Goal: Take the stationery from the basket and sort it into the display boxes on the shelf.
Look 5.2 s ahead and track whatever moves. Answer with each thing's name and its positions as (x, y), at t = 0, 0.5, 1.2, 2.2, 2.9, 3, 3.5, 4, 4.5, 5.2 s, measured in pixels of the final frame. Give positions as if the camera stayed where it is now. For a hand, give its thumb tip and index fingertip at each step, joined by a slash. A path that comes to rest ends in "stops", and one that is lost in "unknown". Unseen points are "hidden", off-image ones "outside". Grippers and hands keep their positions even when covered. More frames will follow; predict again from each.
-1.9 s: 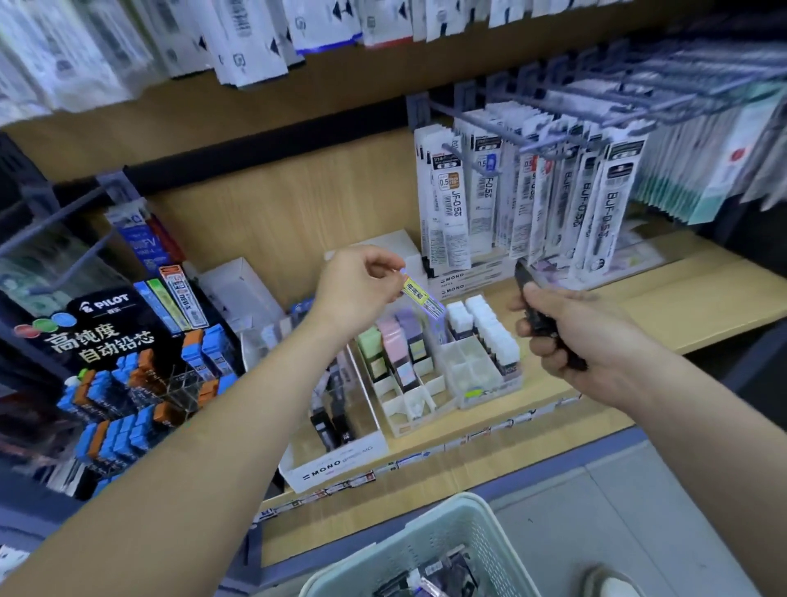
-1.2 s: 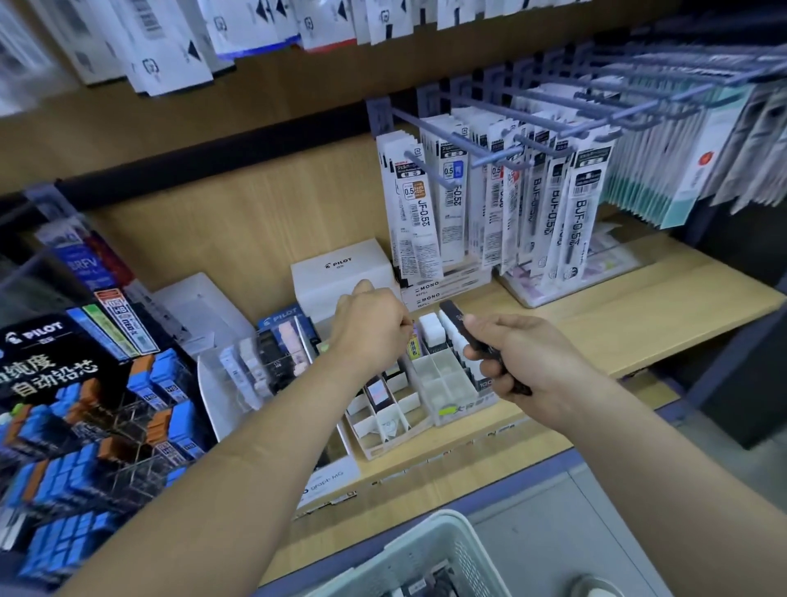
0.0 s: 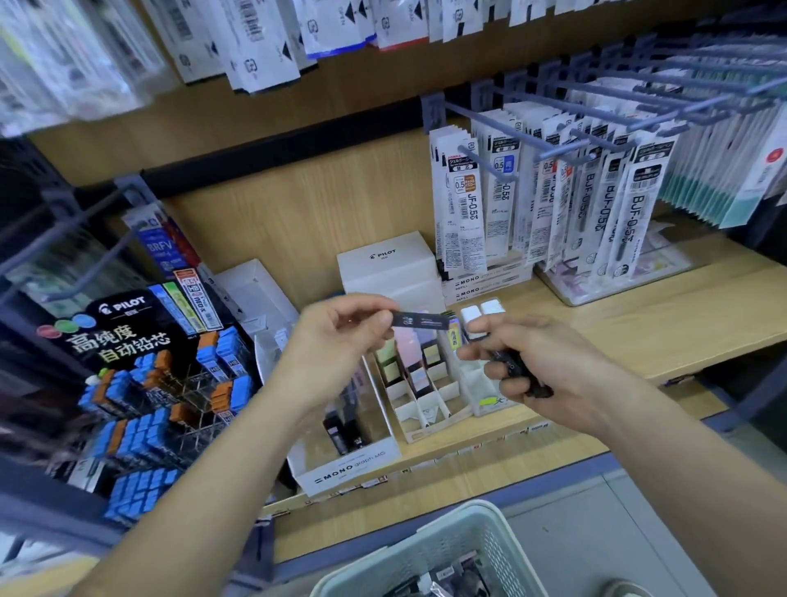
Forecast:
black lead case: (421, 320) (304, 406) (315, 447) (293, 459) hidden hidden hidden hidden hidden hidden
black lead case: (514, 364) (451, 370) (391, 392) (337, 430) (295, 447) (300, 450) (305, 455) (291, 462) (291, 462) hidden
black lead case: (534, 383) (489, 392) (450, 419) (400, 404) (418, 424) (414, 426) (416, 419) (381, 424) (315, 413) (311, 454)
left hand: (393, 321)/(404, 312) (290, 386)/(295, 374) (309, 418)/(313, 417) (327, 387)/(338, 381) (294, 414)/(299, 404) (300, 415)/(305, 403) (309, 423)/(306, 423) (309, 399)/(318, 402) (291, 400)/(295, 386) (302, 432)/(303, 432)
right hand: (479, 344)/(465, 331) (434, 352)/(421, 358) (397, 384)/(387, 385) (334, 413)/(338, 402) (404, 425)/(376, 379) (390, 428)/(369, 376) (394, 404)/(365, 393) (358, 423)/(358, 388) (362, 406)/(354, 403) (382, 414)/(367, 411)

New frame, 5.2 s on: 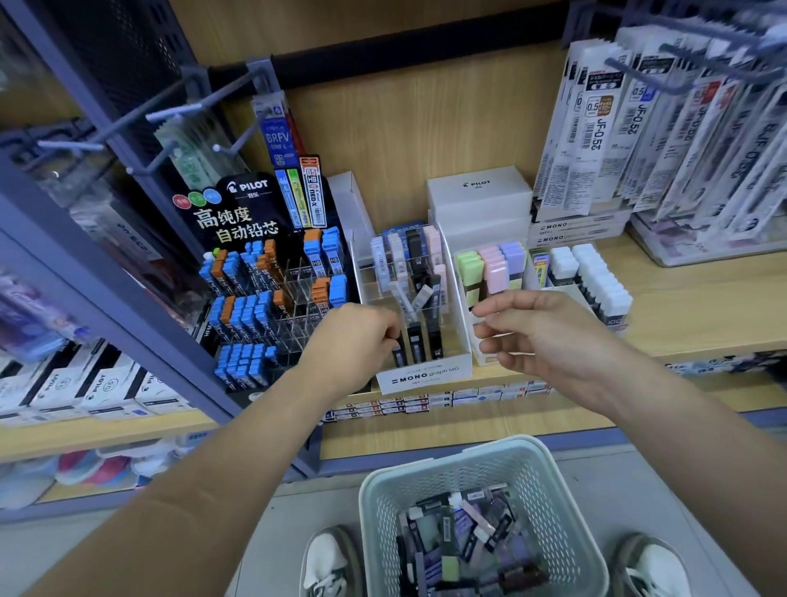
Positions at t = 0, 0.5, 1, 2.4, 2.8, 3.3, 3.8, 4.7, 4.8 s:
green-capped lead case: (449, 550) (449, 550) (449, 550) (449, 550) (449, 550) (449, 550) (466, 498) (506, 379) (502, 348)
pink-capped lead case: hidden hidden hidden (483, 549) (486, 507) (536, 533) (550, 537) (547, 318) (556, 293)
purple lead case: hidden hidden hidden (448, 545) (484, 528) (529, 548) (546, 572) (579, 344) (588, 322)
purple lead case: hidden hidden hidden hidden hidden (519, 585) outside hidden hidden
left hand: (394, 332)/(393, 333) (395, 328)/(396, 333) (423, 495)/(432, 497) (449, 562)/(445, 575) (486, 569)/(490, 553) (459, 532)/(467, 524) (489, 561)/(480, 564) (469, 366)/(475, 346) (464, 328)/(470, 310)
right hand: (485, 321)/(470, 315) (517, 349)/(503, 351) (510, 466)/(502, 464) (493, 570)/(493, 571) (463, 520)/(464, 526) (517, 528)/(514, 549) (527, 548)/(532, 557) (538, 393)/(547, 376) (542, 366)/(555, 349)

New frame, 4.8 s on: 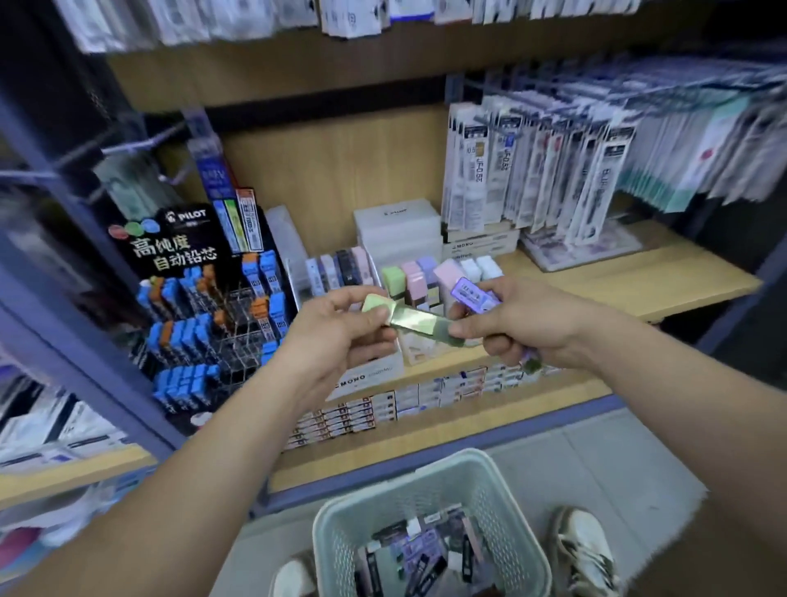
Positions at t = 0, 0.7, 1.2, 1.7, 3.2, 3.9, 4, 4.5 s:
green-capped lead case: (413, 320) (432, 267) (413, 247) (409, 271) hidden (404, 285) stops
pink-capped lead case: (451, 279) (466, 267) (467, 250) (477, 247) (437, 267) (440, 258) (434, 255) (438, 250)
purple lead case: (476, 298) (482, 285) (478, 269) (484, 265) (483, 271) (491, 271) (497, 272) (529, 272)
purple lead case: hidden hidden hidden (470, 303) hidden hidden hidden (537, 307)
left hand: (387, 316)/(391, 301) (400, 248)/(410, 235) (392, 230)/(390, 237) (407, 248)/(401, 244) (411, 240)/(420, 251) (409, 246)/(409, 242) (407, 240)/(404, 243) (423, 244)/(426, 230)
right hand: (448, 337)/(456, 323) (447, 292)/(449, 295) (446, 270)/(446, 276) (457, 275)/(456, 268) (450, 279)/(454, 272) (468, 264)/(461, 278) (479, 259)/(469, 277) (518, 274)/(516, 262)

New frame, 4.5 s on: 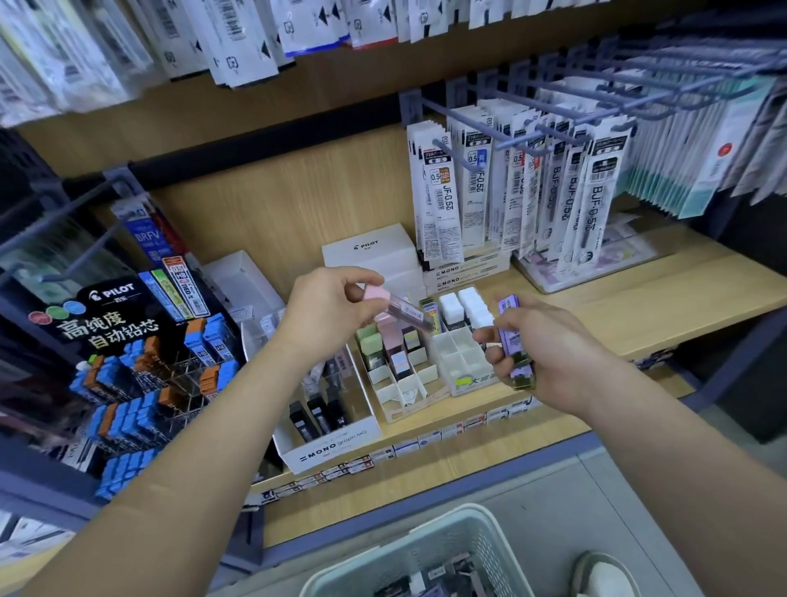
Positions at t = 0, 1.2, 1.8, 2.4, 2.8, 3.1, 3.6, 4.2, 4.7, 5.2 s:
pink-capped lead case: (398, 308) (394, 353) (397, 353) stops
purple lead case: (509, 324) (478, 333) (470, 342) (461, 329) (424, 351) (411, 311) (434, 320) stops
purple lead case: (521, 367) (509, 373) (516, 391) (499, 356) (484, 351) (513, 327) (517, 316) (491, 306) (465, 315) (415, 291)
left hand: (384, 298)/(386, 281) (389, 334)/(384, 326) (385, 329)/(382, 333) (441, 354)/(439, 349) (409, 318)/(413, 309) (395, 289)/(405, 277) (430, 300)/(437, 295) (446, 273)/(456, 280) (439, 292)/(444, 287) (401, 278)/(402, 272)
right hand: (497, 327)/(493, 313) (470, 326)/(459, 323) (468, 333)/(455, 342) (455, 314)/(463, 317) (440, 331)/(439, 324) (498, 309)/(486, 294) (499, 297)/(491, 289) (482, 313)/(495, 297) (457, 313)/(452, 301) (526, 309)/(519, 308)

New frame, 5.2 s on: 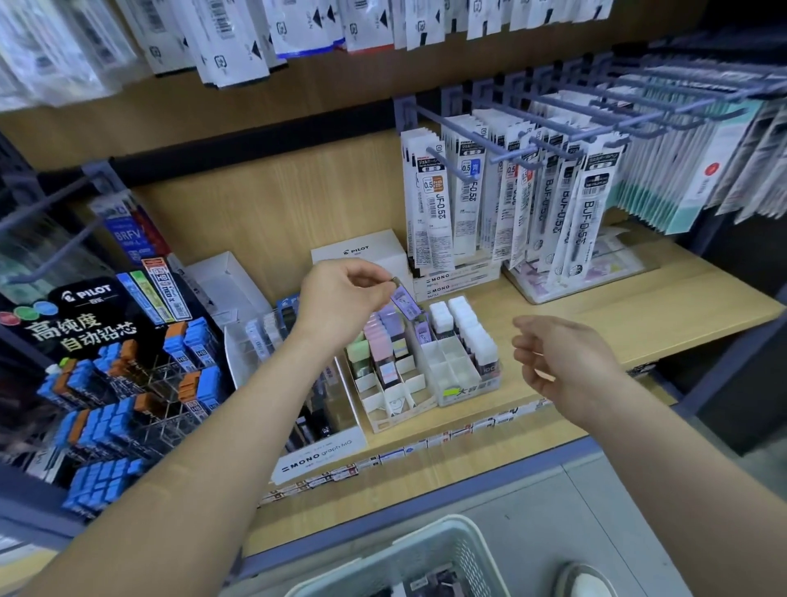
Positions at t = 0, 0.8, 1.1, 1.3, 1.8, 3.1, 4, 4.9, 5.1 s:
purple lead case: (405, 300) (423, 324) (428, 321) (428, 346) stops
purple lead case: hidden hidden hidden hidden hidden hidden (383, 596) (289, 541) (306, 520)
purple lead case: hidden hidden hidden hidden hidden hidden (392, 594) (309, 528) (315, 510)
blue lead case: hidden hidden hidden hidden hidden hidden outside (339, 560) (338, 507)
translucent gray lead case: hidden hidden hidden hidden hidden hidden hidden (378, 548) (373, 512)
left hand: (391, 287)/(392, 281) (416, 300)/(421, 295) (417, 294)/(427, 287) (424, 320)/(430, 316) (399, 342)/(413, 338) outside outside (326, 526)/(352, 531) (332, 506)/(355, 499)
right hand: (516, 322)/(509, 321) (482, 355)/(480, 334) (489, 359)/(480, 336) (495, 357)/(482, 335) (512, 342)/(500, 330) outside/(443, 570) (425, 564)/(422, 559) (356, 555)/(343, 537) (343, 515)/(331, 503)

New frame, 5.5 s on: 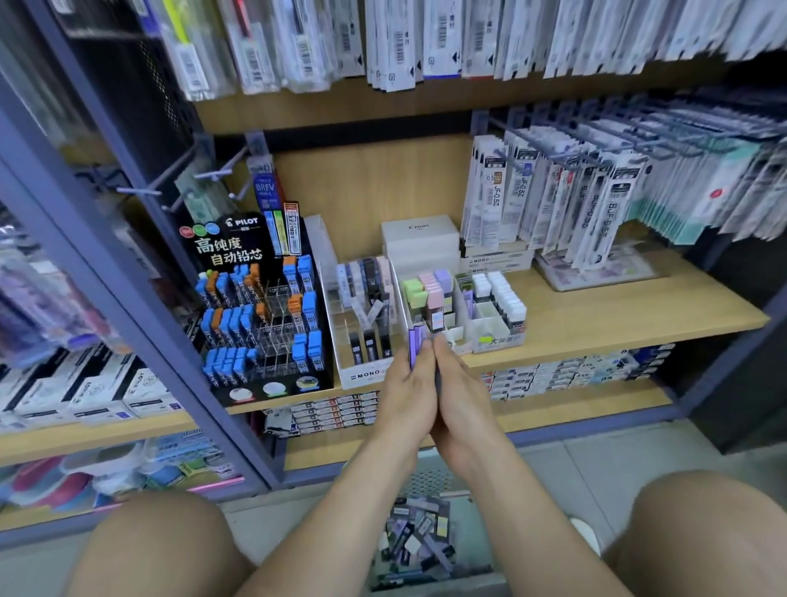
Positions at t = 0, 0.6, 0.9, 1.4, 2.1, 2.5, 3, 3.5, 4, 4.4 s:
purple lead case: (413, 345) (428, 282) (431, 286) (424, 273) (443, 262) (437, 296) (456, 293) (474, 275) (472, 302) (484, 292)
purple lead case: (419, 340) (440, 288) (439, 290) (428, 270) (435, 259) (444, 303) (472, 308) (539, 275) (526, 278) (512, 286)
blue lead case: (433, 329) (453, 277) (449, 286) (478, 282) (474, 273) (461, 285) (492, 291) (565, 267) (550, 268) (534, 270)
translucent gray lead case: (449, 357) (460, 336) (465, 326) (490, 326) (479, 326) (485, 340) (515, 346) (561, 323) (552, 325) (545, 327)
left hand: (431, 337)/(443, 336) (428, 247)/(435, 263) (418, 263)/(425, 261) (400, 258)/(402, 259) (443, 278)/(442, 255) (449, 307)/(435, 253) (456, 284)/(455, 267) (469, 255)/(476, 253) (466, 282)/(469, 287) (504, 250)/(507, 261)
right hand: (435, 338)/(413, 343) (428, 279)/(426, 279) (425, 282)/(421, 283) (459, 274)/(453, 281) (449, 267)/(445, 268) (439, 281)/(433, 287) (465, 291)/(457, 303) (538, 266)/(536, 272) (525, 264)/(526, 273) (510, 268)/(509, 276)

